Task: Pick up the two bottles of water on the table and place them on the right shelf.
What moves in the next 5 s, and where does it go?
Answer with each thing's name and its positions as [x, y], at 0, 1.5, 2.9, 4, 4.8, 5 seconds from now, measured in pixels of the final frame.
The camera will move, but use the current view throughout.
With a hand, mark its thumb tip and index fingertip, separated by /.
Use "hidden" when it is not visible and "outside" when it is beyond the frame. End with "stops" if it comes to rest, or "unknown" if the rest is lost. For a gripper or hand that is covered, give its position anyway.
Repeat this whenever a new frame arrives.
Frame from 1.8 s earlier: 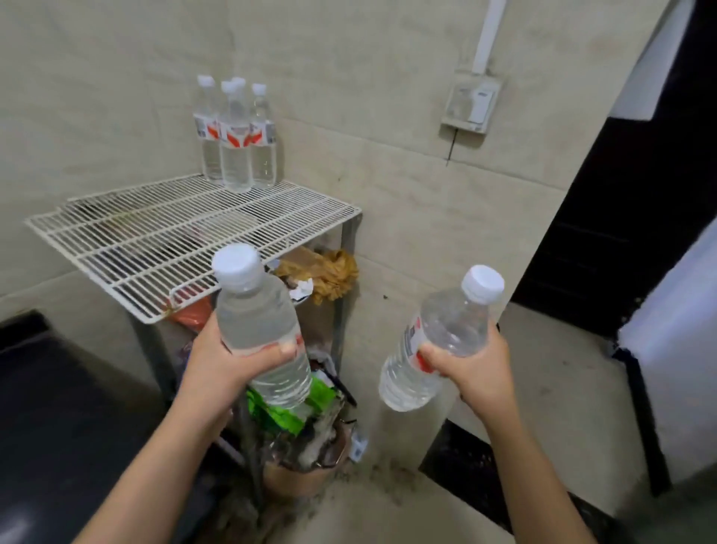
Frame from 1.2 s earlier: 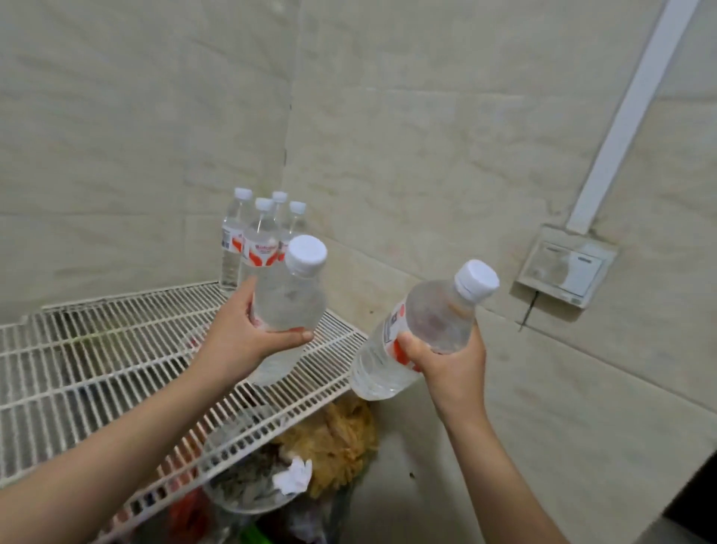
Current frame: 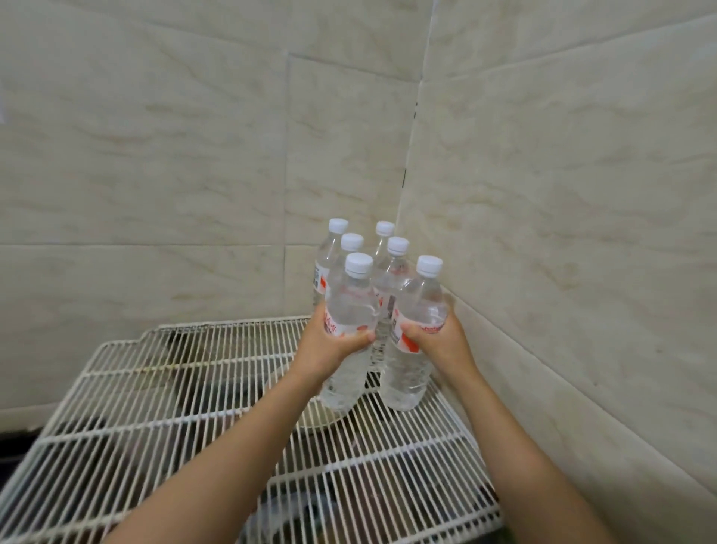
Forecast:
left hand: [379, 337]/[356, 304] outside unknown
right hand: [392, 325]/[412, 298] outside/[56, 518] unknown

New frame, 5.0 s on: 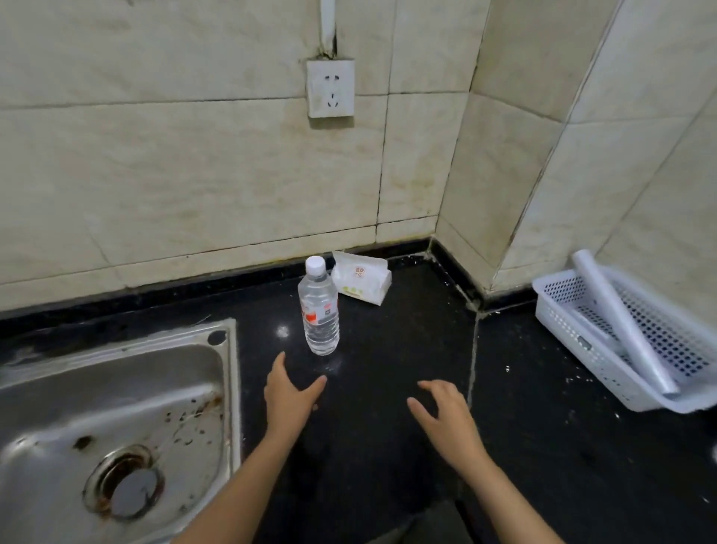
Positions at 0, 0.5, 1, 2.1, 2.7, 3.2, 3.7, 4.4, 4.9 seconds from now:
clear water bottle with red label: [319, 306] [339, 295] [491, 361] [562, 458] outside hidden hidden hidden hidden
left hand: [323, 379]/[281, 353] [361, 300]/[329, 282] [519, 372]/[494, 338] [596, 495]/[574, 426] outside unknown
right hand: [410, 395]/[417, 375] [498, 395]/[510, 389] outside outside unknown

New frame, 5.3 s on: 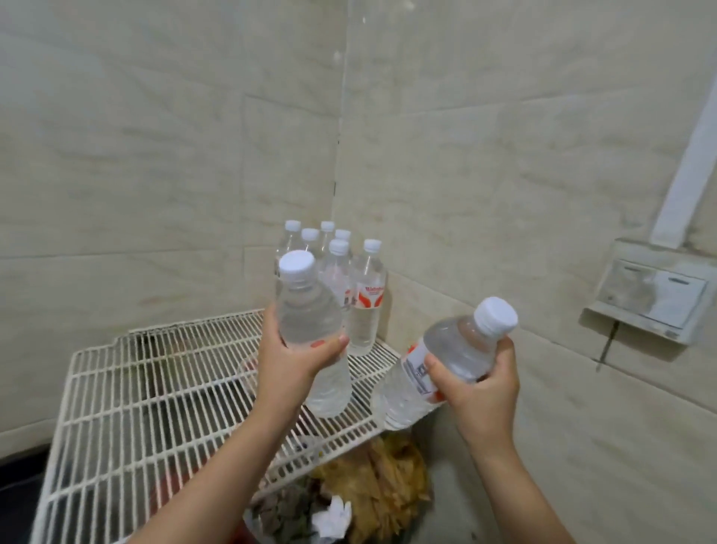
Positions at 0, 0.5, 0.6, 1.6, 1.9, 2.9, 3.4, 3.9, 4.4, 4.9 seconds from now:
clear water bottle with red label: [313, 334] [346, 319] [347, 319] [350, 309] stops
clear water bottle with red label: [440, 366] [403, 317] [398, 313] [391, 310] stops
left hand: [352, 342]/[308, 290] [375, 312]/[337, 283] [375, 313]/[338, 286] [313, 426]/[253, 469] outside unknown
right hand: [423, 363]/[463, 328] [386, 303]/[415, 277] [383, 295]/[405, 268] [369, 420]/[366, 408] [277, 527]/[270, 478] unknown

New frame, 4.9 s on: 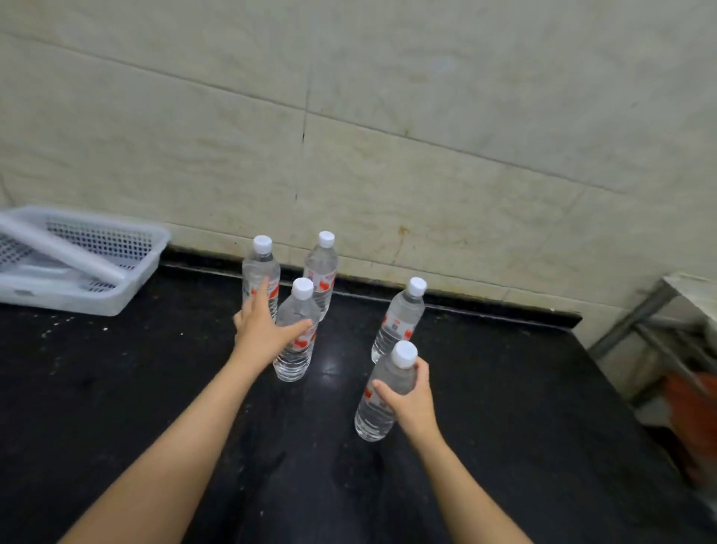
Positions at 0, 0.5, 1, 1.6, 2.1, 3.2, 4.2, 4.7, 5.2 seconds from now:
clear water bottle with red label: [296, 331] [293, 333] [291, 330] [286, 387] [433, 520] outside outside outside outside
clear water bottle with red label: [385, 391] [375, 367] [387, 374] [381, 450] outside outside outside outside outside
left hand: [309, 322]/[268, 275] [321, 324]/[298, 294] [310, 324]/[299, 288] [293, 395]/[297, 347] outside/[474, 494] outside outside outside outside
right hand: [372, 387]/[399, 360] [357, 339]/[385, 323] [375, 349]/[404, 334] [377, 411]/[415, 408] outside outside outside outside outside

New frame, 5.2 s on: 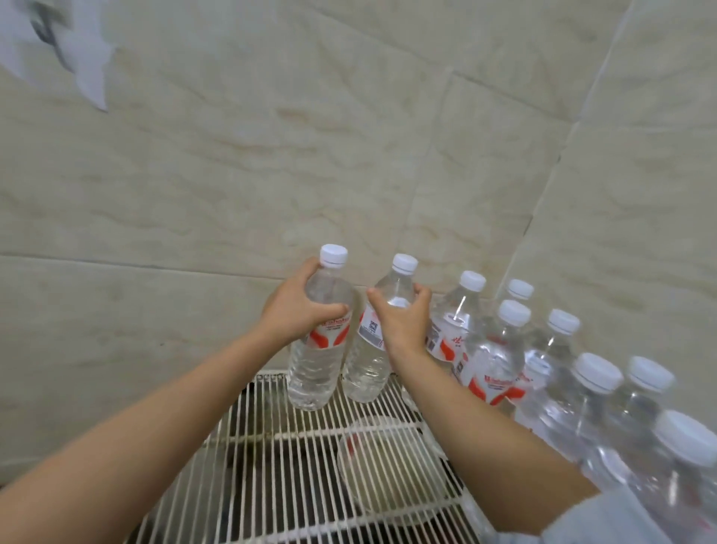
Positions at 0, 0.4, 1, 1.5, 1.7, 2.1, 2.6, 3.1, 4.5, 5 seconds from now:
left hand: [351, 309]/[337, 266] [363, 313]/[348, 268] [337, 334]/[296, 290] outside unknown
right hand: [365, 288]/[402, 281] [370, 291]/[404, 284] [440, 336]/[419, 301] outside/[456, 498] unknown

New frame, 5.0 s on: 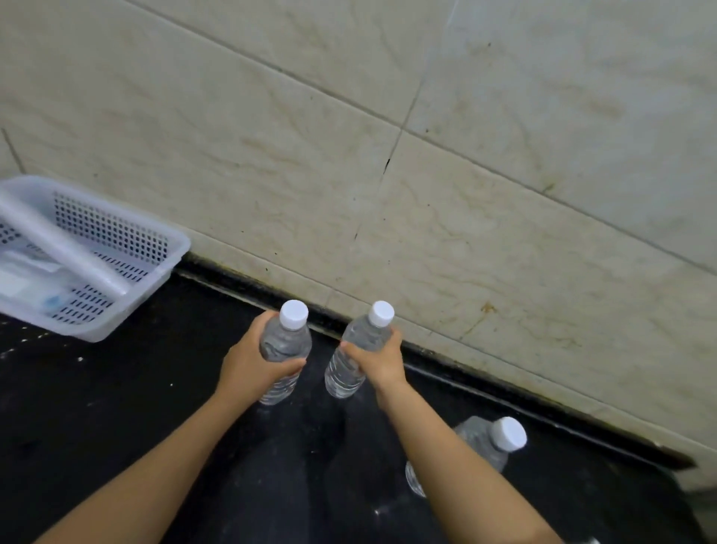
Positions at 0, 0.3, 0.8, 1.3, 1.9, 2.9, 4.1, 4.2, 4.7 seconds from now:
clear water bottle with red label: [282, 352] [277, 358] [206, 484] outside outside hidden outside outside outside
clear water bottle with red label: [358, 349] [363, 360] [360, 502] outside outside outside outside outside outside
left hand: [304, 363]/[284, 315] [297, 372]/[274, 321] [222, 488]/[191, 454] outside outside outside outside outside outside
right hand: [338, 345]/[378, 328] [341, 361]/[380, 344] [334, 537]/[377, 489] outside unknown

